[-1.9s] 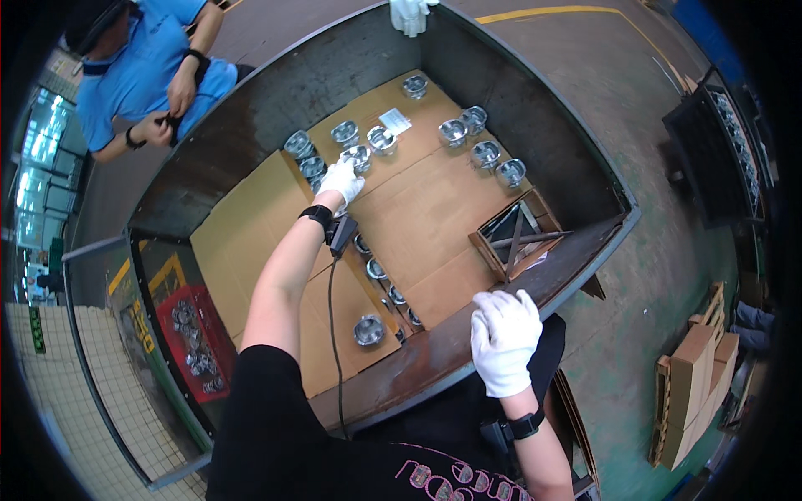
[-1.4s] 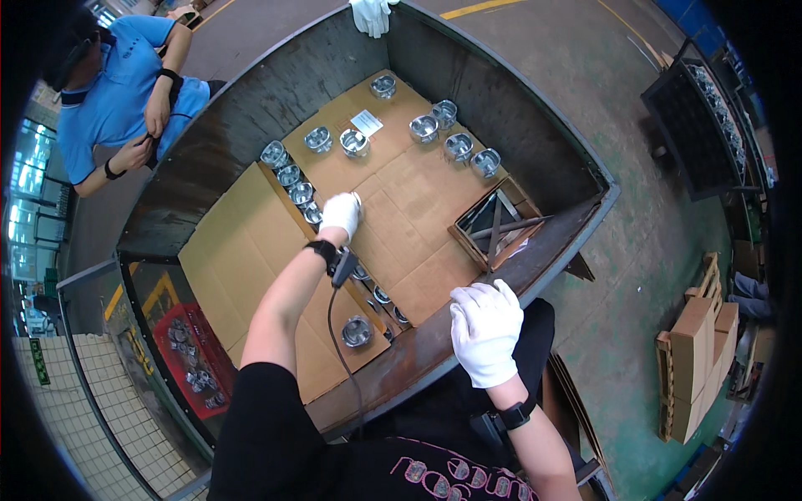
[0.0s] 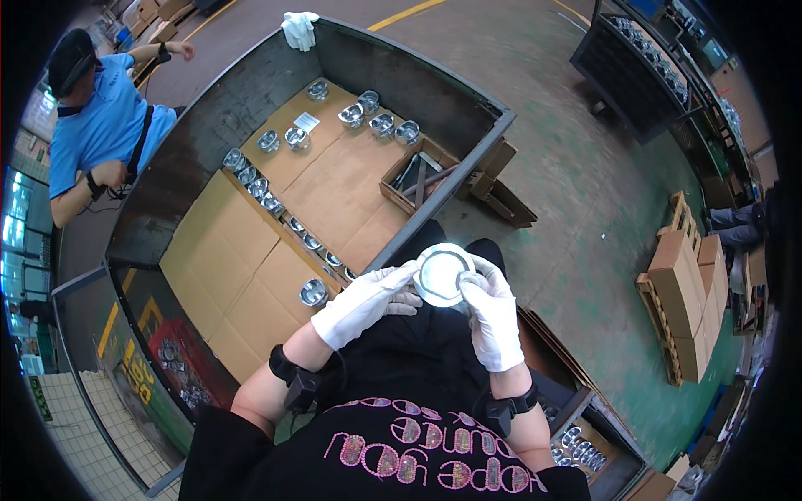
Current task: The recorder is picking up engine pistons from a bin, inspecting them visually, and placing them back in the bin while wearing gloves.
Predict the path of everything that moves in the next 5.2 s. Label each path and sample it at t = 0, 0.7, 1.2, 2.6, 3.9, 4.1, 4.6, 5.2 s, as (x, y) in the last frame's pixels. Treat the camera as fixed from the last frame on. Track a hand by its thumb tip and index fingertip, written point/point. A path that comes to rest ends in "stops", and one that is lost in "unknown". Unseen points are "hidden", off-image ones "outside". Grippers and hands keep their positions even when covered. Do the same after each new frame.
silver engine piston: (444, 276) (448, 285) (460, 267) (446, 266) (432, 263) (448, 263) (459, 262) (464, 263)
left hand: (407, 266)/(421, 273) (431, 282)/(431, 279) (445, 305)/(443, 254) (439, 292)/(433, 246) (446, 291)/(427, 258) (440, 288)/(427, 255) (426, 264)/(420, 245) (419, 264)/(421, 250)
right hand: (464, 283)/(466, 257) (479, 259)/(455, 262) (475, 278)/(436, 268) (492, 262)/(448, 257) (477, 265)/(449, 249) (440, 289)/(483, 238) (437, 291)/(488, 245) (442, 286)/(506, 247)

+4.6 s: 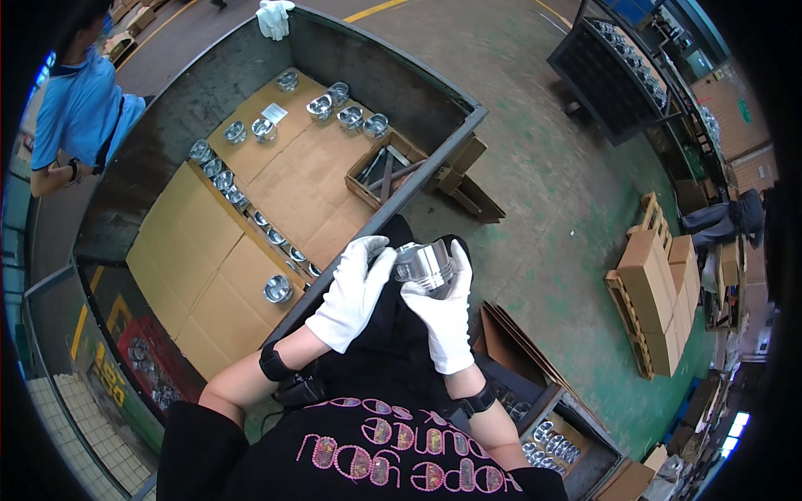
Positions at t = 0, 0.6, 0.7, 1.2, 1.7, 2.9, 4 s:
silver engine piston: (424, 266) (431, 265) (430, 266) (421, 268) (446, 261) (432, 293) (240, 250)
left hand: (390, 263)/(384, 242) (383, 262)/(385, 247) (384, 261)/(386, 246) (380, 279)/(389, 247) (382, 259)/(392, 253) (434, 317)/(426, 259) (253, 258)/(243, 253)
right hand: (401, 290)/(454, 243) (407, 285)/(473, 246) (401, 287)/(466, 248) (395, 288)/(455, 248) (414, 276)/(488, 248) (464, 262)/(431, 242) (355, 238)/(348, 221)

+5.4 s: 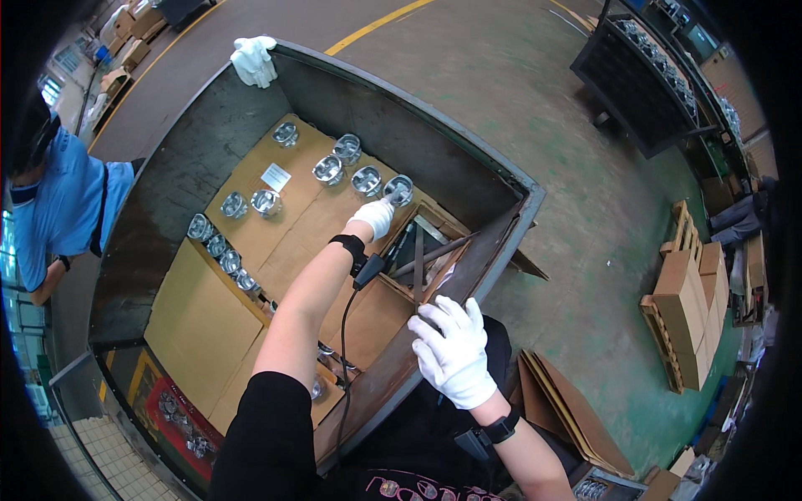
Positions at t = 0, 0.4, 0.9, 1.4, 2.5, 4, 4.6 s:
silver engine piston: (399, 192) (336, 270) (390, 488) (484, 480) (485, 477) (476, 459) (476, 419)
left hand: (386, 212)/(392, 201) (346, 275)/(340, 271) (373, 417)/(368, 399) (456, 432)/(453, 396) (468, 439)/(469, 416) (446, 421)/(442, 399) (441, 399)/(437, 373)
right hand: (420, 342)/(419, 323) (426, 337)/(425, 320) (441, 430)/(436, 383) (493, 444)/(502, 396) (516, 425)/(502, 398) (446, 432)/(497, 397) (464, 382)/(505, 351)

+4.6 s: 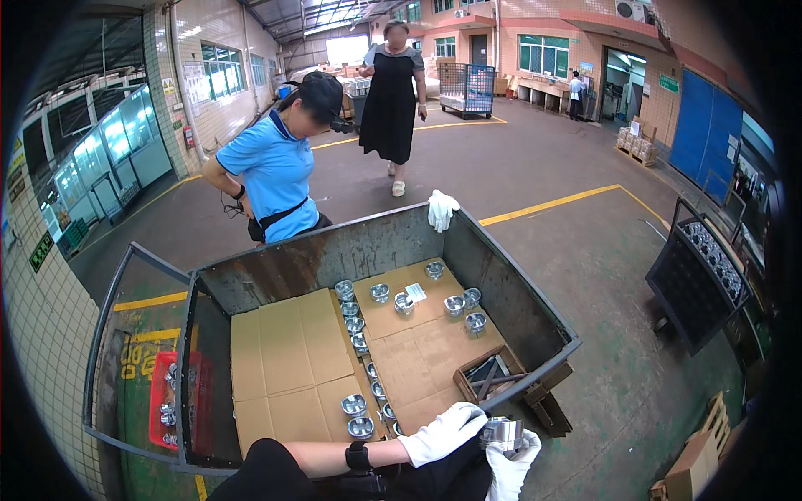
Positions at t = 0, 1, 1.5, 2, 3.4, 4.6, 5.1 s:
silver engine piston: (501, 435) (491, 454) (333, 350) (347, 381) stops
left hand: (479, 426)/(481, 415) (495, 468)/(506, 435) (339, 361)/(325, 354) (356, 384)/(354, 381) (408, 438)/(413, 430) (421, 454)/(423, 434) (415, 460)/(422, 442)
right hand: (488, 446)/(524, 432) (522, 440)/(500, 426) (448, 423)/(450, 404) (433, 423)/(435, 412) (511, 476)/(510, 468) (459, 404)/(465, 390) (448, 413)/(452, 405)

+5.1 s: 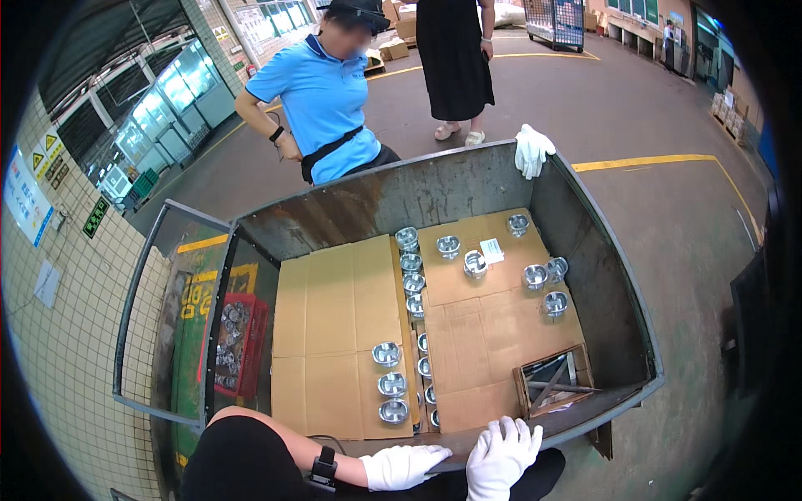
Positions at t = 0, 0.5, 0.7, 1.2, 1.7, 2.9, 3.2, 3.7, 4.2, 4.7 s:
silver engine piston: (555, 304) (555, 304) (555, 304) (555, 304) (555, 304) (555, 304) (550, 305) (484, 363) (457, 478) (492, 496)
left hand: (433, 472)/(449, 453) (452, 456)/(454, 437) (454, 447)/(456, 433) (462, 446)/(462, 428) (450, 475)/(462, 462) (542, 312)/(538, 308) (549, 302)/(548, 310) (479, 351)/(473, 356) (450, 459)/(464, 451) (470, 462)/(472, 476)
right hand: (485, 437)/(494, 429) (489, 428)/(495, 425) (463, 447)/(480, 428) (466, 451)/(481, 427) (451, 467)/(463, 447) (518, 407)/(526, 398) (513, 410)/(515, 405) (522, 394)/(525, 394) (485, 498)/(498, 464) outside/(522, 471)

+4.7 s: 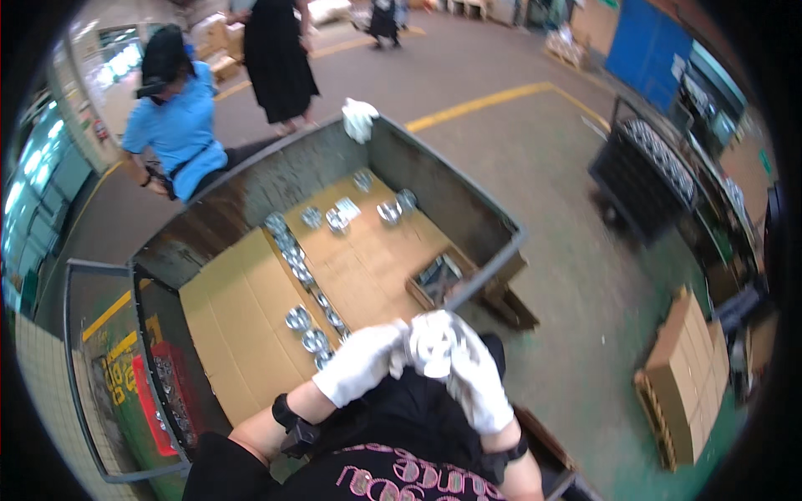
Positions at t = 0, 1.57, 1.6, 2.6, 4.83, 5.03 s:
silver engine piston: (431, 343) (460, 355) (463, 355) (460, 364) (355, 339) (373, 360)
flat metal file: (442, 286) (442, 286) (442, 286) (442, 286) hidden (462, 235)
left hand: (397, 330)/(409, 346) (463, 371)/(453, 348) (465, 374)/(451, 342) (464, 383)/(454, 347) (372, 356)/(371, 334) (386, 380)/(387, 352)
right hand: (459, 350)/(442, 322) (497, 362)/(471, 356) (492, 367)/(463, 359) (486, 364)/(456, 356) (455, 263)/(452, 266) (472, 254)/(464, 250)

